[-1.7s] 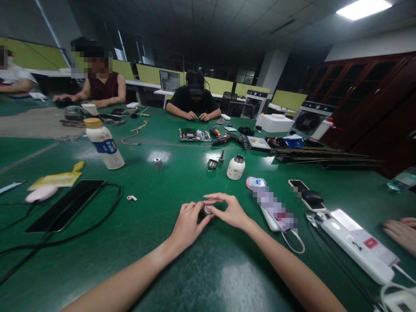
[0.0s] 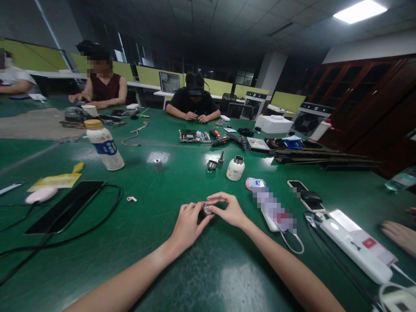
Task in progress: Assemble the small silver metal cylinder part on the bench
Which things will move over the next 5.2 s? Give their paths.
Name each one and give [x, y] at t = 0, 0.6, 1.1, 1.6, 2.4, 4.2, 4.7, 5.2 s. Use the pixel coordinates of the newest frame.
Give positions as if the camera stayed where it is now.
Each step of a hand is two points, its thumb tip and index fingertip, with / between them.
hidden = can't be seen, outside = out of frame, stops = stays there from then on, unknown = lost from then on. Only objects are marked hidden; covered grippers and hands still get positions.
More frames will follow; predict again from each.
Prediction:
short silver metal cylinder: [208, 210] [209, 210] [209, 216] [205, 197] stops
left hand: [211, 215]/[209, 208] [208, 212]/[211, 204] [209, 214]/[211, 208] [204, 192]/[207, 189] [204, 188]/[207, 185] [207, 186]/[205, 185] [204, 188]/[204, 185] [204, 189]/[203, 189]
right hand: [206, 210]/[207, 200] [210, 213]/[204, 199] [205, 223]/[207, 206] [198, 199]/[204, 194] [198, 196]/[203, 191] [198, 197]/[202, 191] [197, 197]/[203, 191] [196, 198]/[204, 196]

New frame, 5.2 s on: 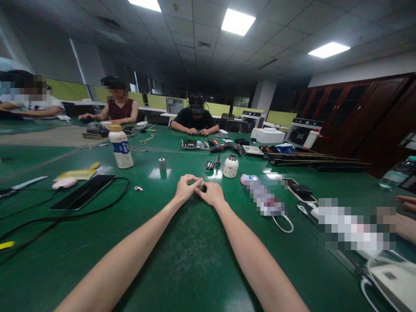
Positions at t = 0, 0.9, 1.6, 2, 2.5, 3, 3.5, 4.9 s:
left hand: [201, 180]/[201, 182] [204, 180]/[199, 182] [205, 180]/[201, 181] [190, 181]/[188, 182] [200, 181]/[203, 181] [202, 181]/[206, 180] [196, 176]/[196, 176] [193, 185]/[191, 186]

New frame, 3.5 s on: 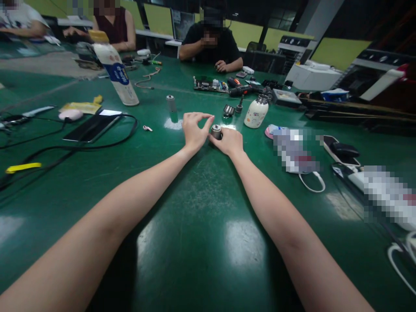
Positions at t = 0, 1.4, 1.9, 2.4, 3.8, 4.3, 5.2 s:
left hand: [212, 118]/[211, 119] [206, 131]/[204, 132] [208, 120]/[208, 121] [217, 125]/[217, 126] [208, 121]/[207, 121] [212, 124]/[217, 125] [217, 125]/[217, 126]

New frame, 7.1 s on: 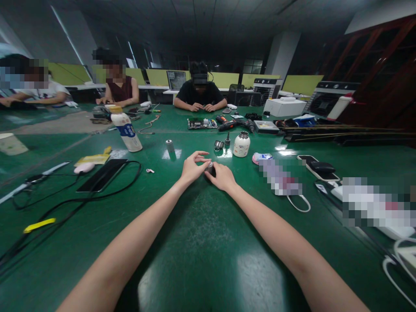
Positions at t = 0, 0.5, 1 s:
left hand: [211, 162]/[208, 155] [207, 158]/[202, 153] [198, 160]/[201, 155]

